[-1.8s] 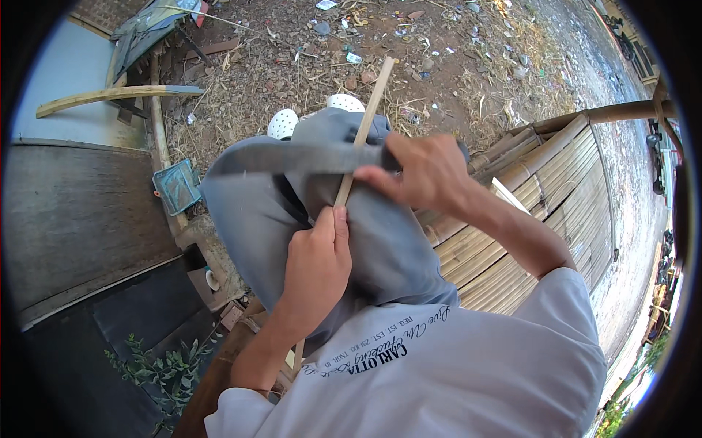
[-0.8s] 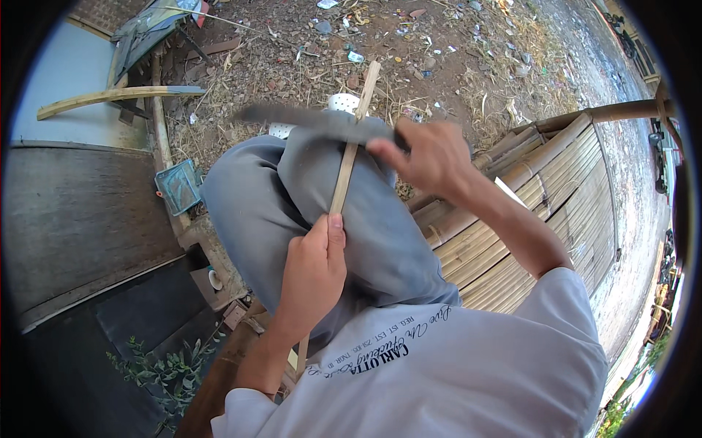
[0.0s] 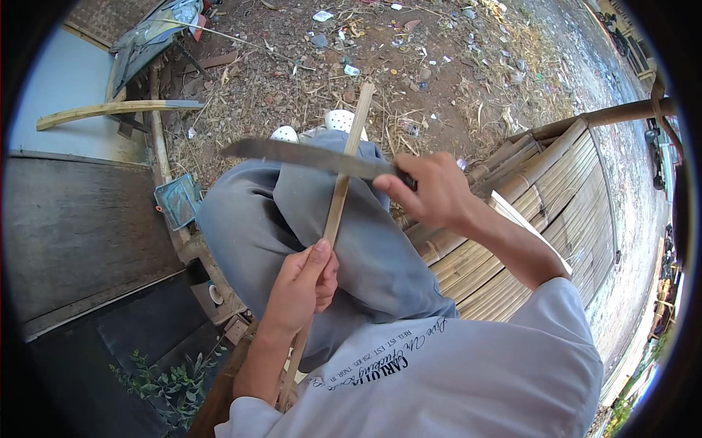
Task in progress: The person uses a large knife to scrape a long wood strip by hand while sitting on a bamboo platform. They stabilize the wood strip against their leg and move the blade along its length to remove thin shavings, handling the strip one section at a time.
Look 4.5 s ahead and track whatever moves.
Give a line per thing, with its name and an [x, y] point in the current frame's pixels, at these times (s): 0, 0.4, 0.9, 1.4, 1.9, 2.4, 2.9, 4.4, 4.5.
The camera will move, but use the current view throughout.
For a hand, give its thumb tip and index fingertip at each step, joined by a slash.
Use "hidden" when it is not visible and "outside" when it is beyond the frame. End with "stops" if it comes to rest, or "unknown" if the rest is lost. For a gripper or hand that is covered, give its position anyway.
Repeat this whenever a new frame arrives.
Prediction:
large knife with black handle: [335, 162] [375, 70] [316, 201] [350, 90] [526, 117] [622, 296] [620, 283] [493, 219] [489, 217]
long thin wood strip: [331, 228] [331, 230] [328, 234] [332, 242] [396, 223] [553, 230] [574, 175] [458, 58] [450, 50]
left hand: [320, 236]/[324, 273] [320, 237]/[323, 275] [320, 240]/[327, 276] [333, 246]/[337, 278] [374, 240]/[366, 272] [355, 176]/[333, 172] [374, 15]/[371, 18] [453, 17]/[459, 20] [462, 24]/[468, 28]
right hand: [376, 175]/[411, 177] [382, 112]/[419, 122] [357, 176]/[396, 171] [377, 119]/[414, 140] [462, 142]/[459, 159] [620, 263]/[610, 265] [620, 254]/[611, 259] [444, 217]/[427, 230] [442, 217]/[425, 229]

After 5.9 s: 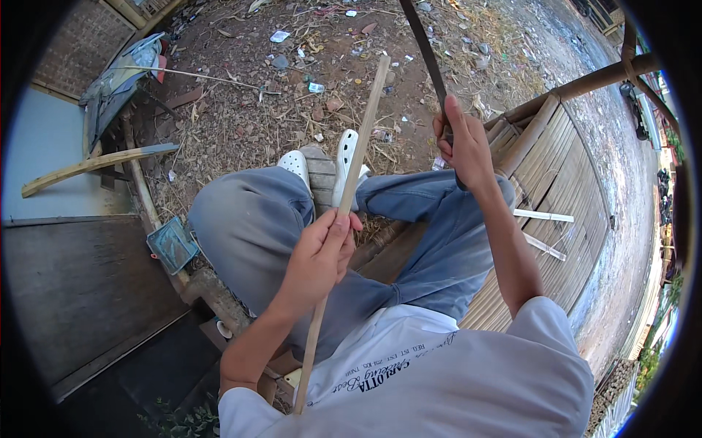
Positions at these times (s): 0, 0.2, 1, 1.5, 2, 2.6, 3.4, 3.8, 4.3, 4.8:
large knife with black handle: [434, 74] [428, 134] [349, 225] [370, 179] [335, 248] [334, 249] [454, 141] [401, 168] [383, 165] [335, 238]
long thin wood strip: [342, 219] [349, 228] [388, 207] [384, 200] [373, 206] [377, 205] [402, 198] [390, 198] [388, 203] [375, 197]
left hand: [347, 215]/[359, 230] [362, 186]/[381, 201] [362, 244]/[369, 266] [360, 252]/[358, 270] [349, 247]/[352, 269] [352, 250]/[356, 271] [360, 257]/[370, 253] [354, 252]/[357, 255] [363, 261]/[363, 264] [349, 250]/[358, 265]
right hand: [443, 98]/[436, 132] [429, 138]/[404, 166] [396, 244]/[389, 233] [389, 206]/[413, 207] [368, 253]/[388, 241] [365, 256]/[388, 245] [424, 165]/[418, 166] [424, 208]/[408, 221] [398, 192]/[417, 200] [365, 262]/[390, 247]

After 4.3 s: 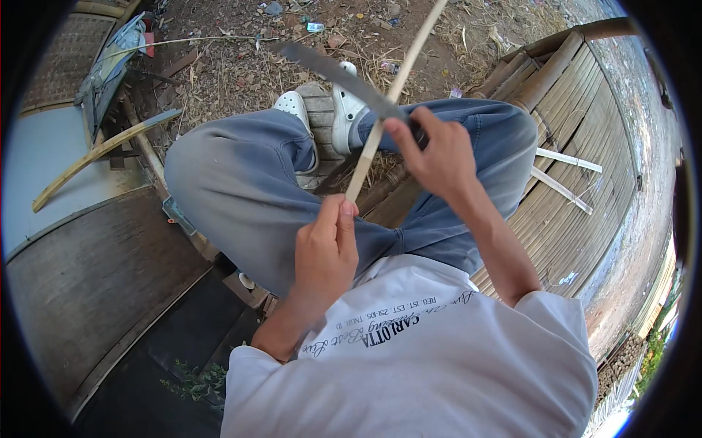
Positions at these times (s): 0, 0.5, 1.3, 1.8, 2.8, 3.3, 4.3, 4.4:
large knife with black handle: [367, 94] [320, 182] [387, 52] [344, 133] [324, 178] [328, 180] [357, 126] [335, 174]
long thin wood strip: [375, 137] [361, 132] [357, 128] [359, 127] [366, 126] [374, 129] [375, 126] [366, 128]
left hand: [348, 208]/[350, 210] [334, 195]/[348, 211] [331, 184]/[340, 201] [337, 179]/[353, 195] [347, 199]/[349, 195] [350, 203]/[348, 199] [346, 209]/[355, 218] [343, 207]/[353, 218]
right hand: [386, 124]/[415, 132] [354, 207]/[385, 188] [396, 71]/[413, 88] [382, 173]/[373, 184] [355, 186]/[389, 173] [363, 180]/[395, 174] [375, 150]/[408, 152] [360, 189]/[392, 186]

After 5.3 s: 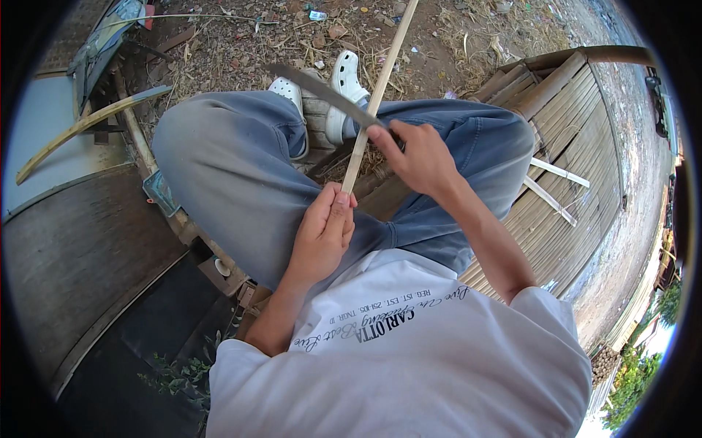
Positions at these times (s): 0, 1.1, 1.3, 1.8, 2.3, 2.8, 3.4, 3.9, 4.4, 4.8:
large knife with black handle: [351, 109] [345, 109] [320, 157] [341, 135] [334, 134] [329, 161] [337, 146] [326, 185] [337, 134] [330, 185]
long thin wood strip: [372, 112] [368, 108] [364, 111] [374, 109] [364, 112] [377, 109] [373, 106] [386, 106] stops
right hand: [368, 130]/[396, 145] [364, 134]/[390, 153] [347, 173]/[380, 175] [364, 152]/[397, 160] [352, 169]/[387, 166] [357, 178]/[392, 170] [364, 164]/[399, 163] [354, 195]/[390, 185] [361, 157]/[392, 164] [364, 186]/[393, 181]

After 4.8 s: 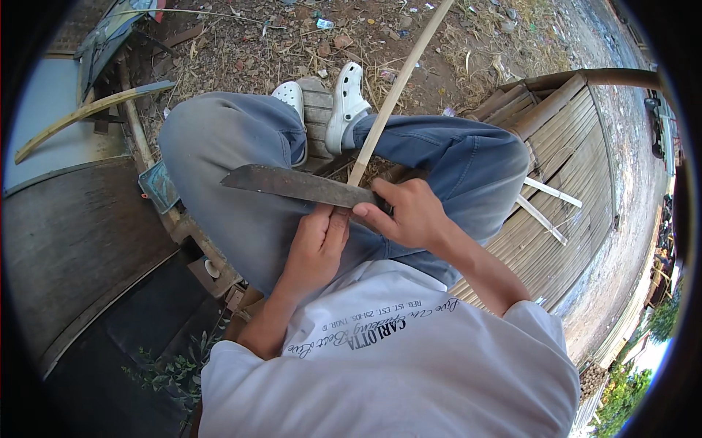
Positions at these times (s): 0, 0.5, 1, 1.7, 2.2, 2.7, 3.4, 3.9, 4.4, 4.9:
large knife with black handle: [327, 192] [457, 98] [404, 136] [411, 136] [428, 148] [424, 149] [422, 148] [385, 137] [398, 160] [382, 157]
long thin wood strip: [383, 116] [408, 113] [348, 91] [285, 91] [236, 71] [247, 36] [217, 74] [204, 113] [243, 138] [294, 142]
left hand: [344, 201]/[351, 213] [352, 207]/[356, 217] [362, 178]/[367, 179] [347, 146]/[347, 133] [154, 18]/[169, 10] outside [190, 48]/[188, 22] [183, 104]/[93, 99] [217, 126]/[152, 101] [269, 112]/[231, 85]
right hand: [360, 195]/[388, 192] [472, 89]/[441, 116] [402, 137]/[382, 143] [376, 190]/[383, 193] [396, 180]/[403, 181] [400, 157]/[400, 158] [401, 158]/[396, 152] [375, 179]/[374, 151] [395, 175]/[385, 152] [379, 192]/[379, 159]

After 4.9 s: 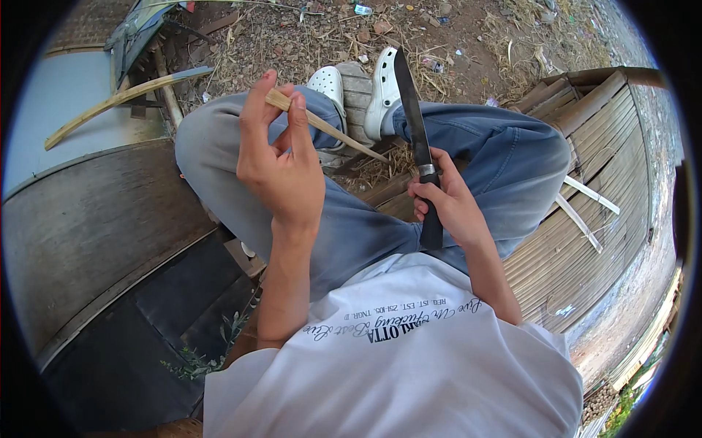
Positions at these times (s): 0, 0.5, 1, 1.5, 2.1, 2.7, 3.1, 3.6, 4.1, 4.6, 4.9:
large knife with black handle: [420, 145] [436, 133] [418, 137] [332, 128] [327, 159] [358, 135] [372, 102] outside outside [177, 91] [154, 87]
long thin wood strip: [325, 127] [314, 125] [308, 130] [281, 134] [279, 149] [287, 154] [347, 148] outside [177, 8] [146, 35] [142, 13]
left hand: [299, 98]/[258, 72] [288, 96]/[262, 75] [281, 94]/[268, 74] [256, 113]/[258, 105] [256, 129]/[257, 115] [264, 148]/[263, 141] [362, 280]/[354, 289] [300, 168]/[271, 124] [200, 77]/[226, 79] [172, 91]/[193, 105] [164, 59]/[179, 70]
right hand: [415, 181]/[417, 147] [434, 171]/[430, 138] [419, 170]/[415, 138] [349, 167]/[350, 169] [340, 182]/[350, 180] [354, 160]/[359, 168] [368, 115]/[360, 127] outside outside/[225, 9] [224, 47]/[228, 35] [203, 31]/[206, 19]

